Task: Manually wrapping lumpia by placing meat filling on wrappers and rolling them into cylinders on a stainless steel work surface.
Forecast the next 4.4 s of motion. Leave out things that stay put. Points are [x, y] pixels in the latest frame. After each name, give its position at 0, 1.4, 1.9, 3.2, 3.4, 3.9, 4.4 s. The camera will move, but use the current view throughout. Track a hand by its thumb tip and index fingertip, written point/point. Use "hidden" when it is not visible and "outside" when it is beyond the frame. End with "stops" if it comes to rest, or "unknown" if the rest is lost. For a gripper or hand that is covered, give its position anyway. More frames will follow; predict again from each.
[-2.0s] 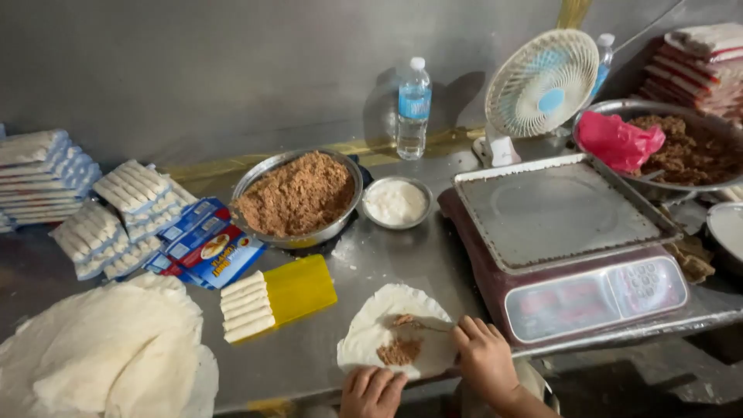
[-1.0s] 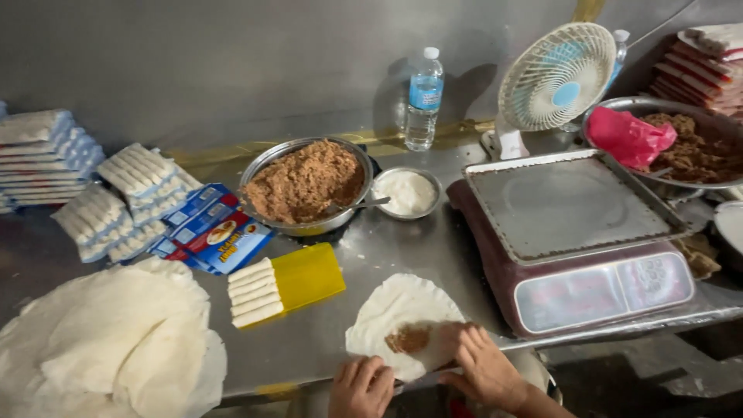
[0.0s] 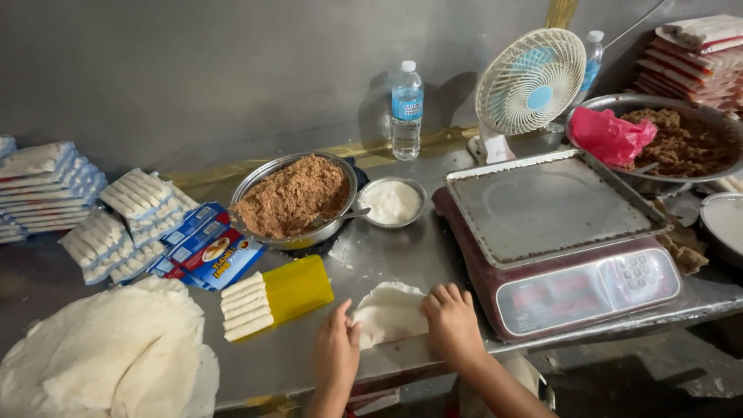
lumpia wrapper with meat filling: [390, 317] [379, 317] [388, 315] [385, 300] [388, 299] [396, 345] [396, 345]
left hand: [358, 325]/[348, 302] [340, 345]/[337, 352] [385, 345]/[388, 338] [376, 315]/[378, 314] [375, 298]/[383, 295] [381, 355]/[383, 352] [388, 355]/[392, 328]
right hand: [432, 312]/[430, 315] [405, 355]/[387, 322] [407, 344]/[400, 328] [395, 309]/[399, 311] [394, 294]/[396, 298] [407, 347]/[407, 348] [406, 367]/[397, 330]

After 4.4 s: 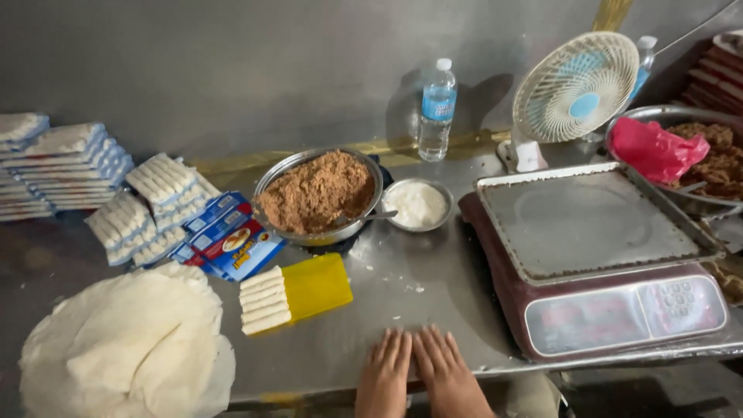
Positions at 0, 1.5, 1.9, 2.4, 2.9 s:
lumpia wrapper with meat filling: [412, 354] [308, 313] stops
lumpia wrapper with meat filling: hidden [126, 350] [301, 378] [390, 320] [399, 339]
left hand: [402, 363]/[408, 336] [177, 352]/[155, 336] [301, 366]/[311, 367] [384, 361]/[391, 353] [388, 375]/[393, 372]
right hand: [421, 378]/[414, 340] [354, 296]/[343, 286] [328, 401]/[319, 322] [426, 291]/[421, 293] [440, 238]/[429, 234]

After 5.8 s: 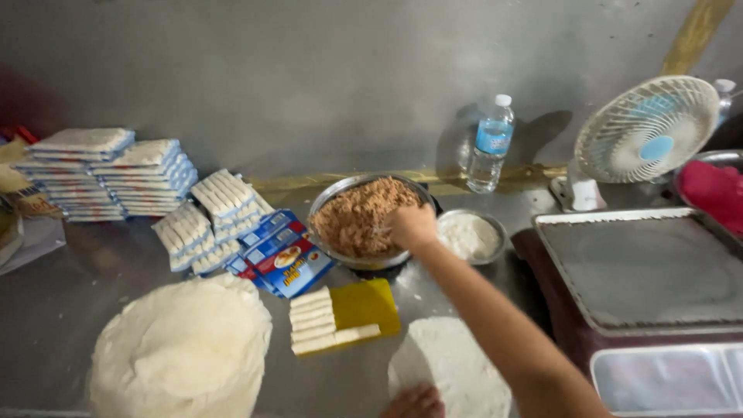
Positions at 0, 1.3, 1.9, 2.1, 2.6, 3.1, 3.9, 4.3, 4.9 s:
metal fork: [387, 230] [475, 397] [472, 389] [462, 365] [469, 345] [409, 238] [431, 239] stops
lumpia wrapper with meat filling: [447, 369] [448, 383] [450, 382] [449, 381] [447, 380] [446, 381] [447, 359] [448, 359] [431, 355]
left hand: outside/[444, 398] outside outside outside outside outside [432, 401]/[442, 373] [457, 386]/[462, 378] [399, 388]/[397, 389]
right hand: [401, 229]/[386, 233] [514, 380]/[507, 383] [495, 411]/[498, 389] [513, 392]/[506, 386] [508, 365]/[504, 369] [417, 244]/[410, 241] [463, 400]/[448, 385] [495, 406]/[485, 376] [458, 405]/[435, 368]

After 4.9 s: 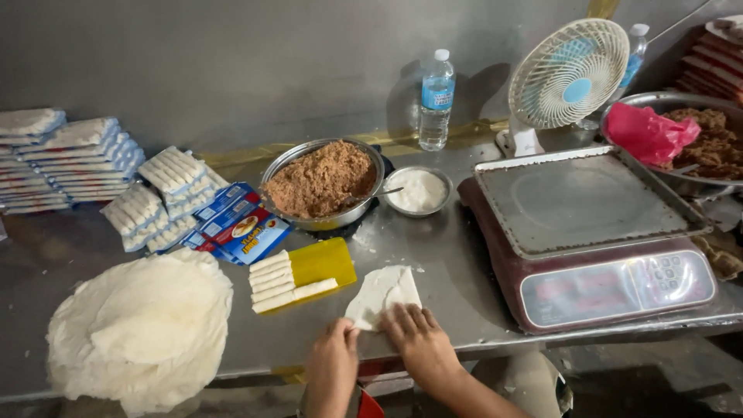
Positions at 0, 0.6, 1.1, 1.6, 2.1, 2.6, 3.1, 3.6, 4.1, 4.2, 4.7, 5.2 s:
lumpia wrapper with meat filling: [385, 300] [394, 293] [393, 288] [393, 286] [390, 279] [387, 270] [354, 269] [310, 279] stops
thin round lumpia wrapper: hidden hidden hidden hidden hidden hidden hidden hidden [148, 327] [150, 327] [320, 278] [434, 298]
left hand: [358, 331]/[356, 333] [398, 322]/[396, 320] [389, 306]/[386, 304] [386, 302]/[384, 296] [384, 289]/[383, 282] [381, 279]/[382, 258] [346, 268]/[342, 256] [311, 293]/[292, 273] [146, 351]/[162, 310] [134, 355]/[158, 319] [263, 271]/[271, 271] [404, 314]/[403, 318]
right hand: [411, 339]/[388, 309] [412, 314]/[406, 319] [401, 299]/[402, 302] [404, 301]/[400, 296] [408, 283]/[396, 279] [404, 282]/[388, 258] [361, 271]/[355, 260] [311, 278]/[304, 279] [376, 279]/[365, 273] [381, 279]/[371, 276] [382, 291]/[374, 259] [417, 314]/[418, 311]

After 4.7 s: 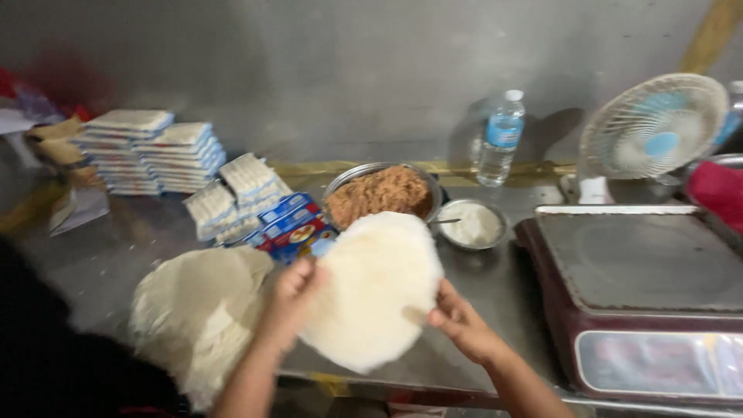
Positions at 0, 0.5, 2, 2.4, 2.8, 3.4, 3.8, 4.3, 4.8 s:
thin round lumpia wrapper: [371, 290] [478, 332] [476, 349] [482, 358] [454, 358] [467, 346] [503, 335] [461, 335] [470, 337]
thin round lumpia wrapper: hidden hidden hidden hidden hidden [388, 313] [264, 305] stops
left hand: [324, 274]/[329, 276] [445, 342]/[444, 346] [448, 332]/[433, 334] [457, 340]/[446, 356] [440, 331]/[432, 343] [350, 294]/[348, 288] [363, 325]/[364, 310] [413, 326]/[412, 328] [420, 333]/[411, 327]
right hand: [429, 314]/[423, 282] [459, 345]/[460, 342] [467, 334]/[465, 343] [474, 335]/[476, 332] [473, 332]/[466, 329] [480, 339]/[469, 331] [497, 322]/[489, 315] [439, 341]/[437, 341] [440, 331]/[436, 340]

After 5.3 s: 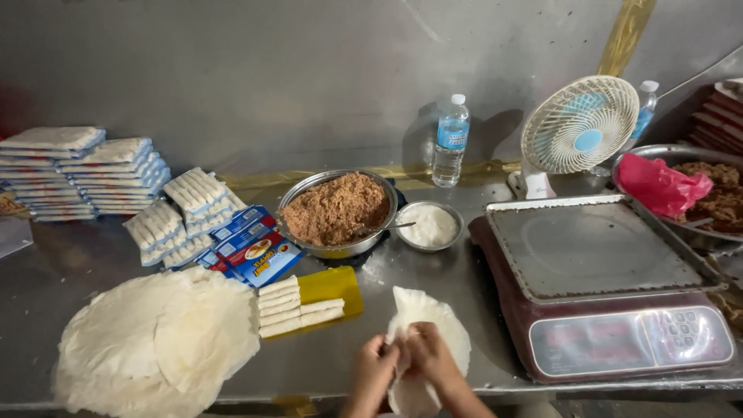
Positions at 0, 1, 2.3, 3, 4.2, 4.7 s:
metal fork: [391, 226] [391, 226] [391, 226] [391, 226] [363, 211] [368, 223]
thin round lumpia wrapper: [427, 343] [415, 361] [388, 373] [418, 338] hidden hidden
left hand: [398, 338]/[398, 352] [396, 341]/[400, 328] [378, 380]/[376, 359] [417, 357]/[412, 369] unknown
right hand: [409, 333]/[411, 338] [412, 352]/[420, 321] [396, 376]/[394, 355] [439, 254]/[426, 241] [390, 212]/[382, 207] [386, 229]/[381, 230]

